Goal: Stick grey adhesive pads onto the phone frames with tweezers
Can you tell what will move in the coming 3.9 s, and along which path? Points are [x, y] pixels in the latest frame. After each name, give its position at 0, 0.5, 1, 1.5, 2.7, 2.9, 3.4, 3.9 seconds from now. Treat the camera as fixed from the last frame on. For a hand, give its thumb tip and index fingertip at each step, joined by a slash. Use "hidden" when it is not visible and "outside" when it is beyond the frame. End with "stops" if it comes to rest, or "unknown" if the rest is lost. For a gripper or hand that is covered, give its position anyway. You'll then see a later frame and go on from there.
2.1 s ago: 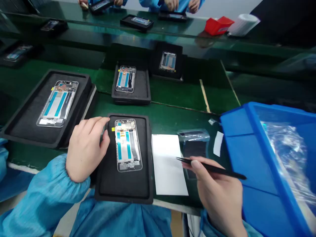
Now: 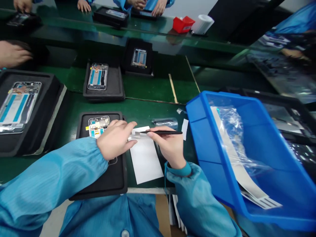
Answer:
black tweezers: [162, 132] [144, 146] [126, 138] [113, 123] [114, 124] [113, 124] [113, 124] [124, 135]
grey adhesive pad: [138, 134] [116, 148] [104, 143] [99, 130] [100, 130] stops
left hand: [134, 139]/[136, 126] [111, 145]/[113, 148] [87, 138]/[90, 132] [87, 139]/[90, 130] [88, 139]/[90, 130] [88, 139]/[90, 130] [92, 141]/[97, 131] [93, 142]/[101, 136]
right hand: [147, 131]/[150, 129] [127, 146]/[131, 143] [110, 138]/[115, 137] [98, 125]/[104, 127] [99, 126]/[104, 127] [99, 126]/[104, 128] [99, 126]/[104, 128] [110, 134]/[115, 135]

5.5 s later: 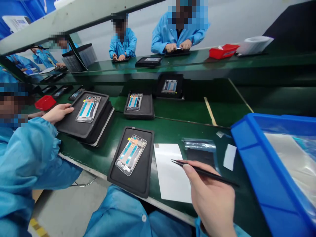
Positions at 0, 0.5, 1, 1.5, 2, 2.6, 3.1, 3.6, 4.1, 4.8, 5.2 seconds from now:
black tweezers: [203, 172] [189, 149] [173, 144] [174, 145] [175, 145] [174, 144] [175, 144] [174, 145] [176, 144] [178, 144] [173, 144]
right hand: [183, 164]/[187, 162] [174, 145]/[175, 144] [164, 144]/[164, 143] [164, 144]/[164, 143] [164, 144]/[165, 143] [163, 144]/[164, 143] [164, 144]/[165, 143] [163, 143]/[164, 143] [164, 143]/[166, 142] [165, 143]/[167, 142] [163, 144]/[164, 142]

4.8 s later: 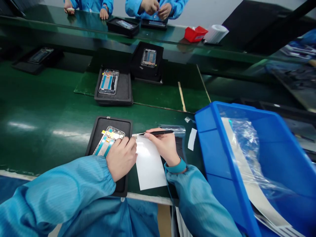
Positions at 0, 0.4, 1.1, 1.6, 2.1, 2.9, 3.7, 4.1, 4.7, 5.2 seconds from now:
black tweezers: [156, 133] [151, 134] [163, 142] [143, 151] [134, 148] [128, 139] [123, 142] [123, 142] [123, 142] [128, 144]
grey adhesive pad: [135, 136] [135, 136] [137, 144] [118, 152] [113, 151] [110, 142] stops
left hand: [136, 152]/[136, 144] [135, 152]/[135, 144] [133, 148]/[131, 144] [116, 151]/[116, 152] [112, 150]/[111, 151] [99, 148]/[96, 155] [97, 150]/[99, 149] [97, 150]/[99, 149] [100, 152]/[104, 143] [102, 153]/[108, 143]
right hand: [144, 133]/[145, 132] [141, 134]/[142, 132] [148, 141]/[151, 139] [128, 150]/[131, 148] [120, 149]/[124, 146] [114, 137]/[118, 138] [110, 141]/[113, 142] [110, 142]/[113, 141] [110, 141]/[112, 141] [115, 142]/[118, 142]

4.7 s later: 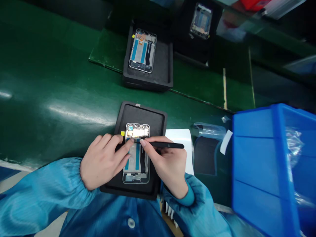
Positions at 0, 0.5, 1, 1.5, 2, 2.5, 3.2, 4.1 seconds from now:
black tweezers: [162, 144] [173, 150] [173, 148] [222, 182] [292, 178] [271, 168] [265, 166] [274, 169]
left hand: [127, 152]/[131, 139] [129, 152]/[135, 140] [124, 161]/[131, 145] [126, 160]/[130, 142] [207, 144]/[217, 135] [213, 138]/[212, 137] [219, 141]/[216, 141] [208, 139]/[211, 125]
right hand: [142, 140]/[144, 140] [151, 143]/[155, 143] [154, 143]/[155, 142] [203, 174]/[203, 173] [268, 162]/[265, 157] [253, 156]/[256, 154] [243, 156]/[250, 153] [250, 155]/[252, 154]

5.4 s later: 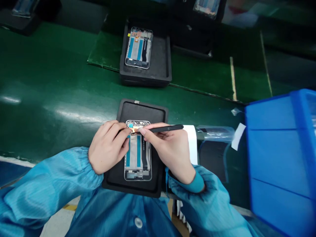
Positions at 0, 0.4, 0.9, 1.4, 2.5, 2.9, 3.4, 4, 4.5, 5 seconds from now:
black tweezers: [161, 129] [160, 129] [160, 129] [161, 130] [192, 183] [184, 183] [194, 192] [245, 214] [233, 198] [245, 203]
black tray with phone frame: [138, 147] [138, 147] [138, 147] [138, 147] [52, 115] [40, 111] stops
stacked black trays with phone frame: [145, 54] [145, 54] [145, 54] [145, 54] [145, 54] [145, 54] [128, 57] [125, 153] [132, 149] [132, 148]
left hand: [127, 137]/[132, 130] [127, 138]/[132, 130] [127, 137]/[132, 130] [131, 143]/[134, 133] [19, 112]/[14, 107] [117, 73]/[111, 76] [103, 70]/[108, 68] [120, 92]/[129, 94] [150, 93]/[152, 104] unknown
right hand: [141, 128]/[143, 129] [141, 129]/[142, 130] [140, 128]/[143, 130] [143, 128]/[144, 128] [172, 180]/[167, 174] [171, 183]/[164, 175] [182, 191]/[175, 183] [225, 204]/[220, 195] [212, 189]/[210, 181] [224, 193]/[220, 184]

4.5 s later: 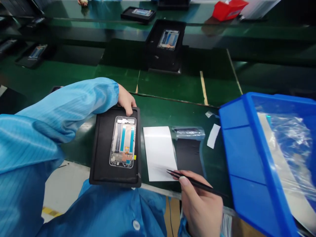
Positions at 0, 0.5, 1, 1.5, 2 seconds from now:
black tweezers: [195, 182] [200, 184] [198, 179] [214, 177] [237, 201]
white backing sheet: [160, 153] [160, 153] [160, 153] [159, 154] [166, 127]
right hand: [178, 175]/[180, 171] [183, 176]/[184, 171] [182, 173]/[181, 167] [193, 170]/[194, 166] [213, 187]/[217, 182]

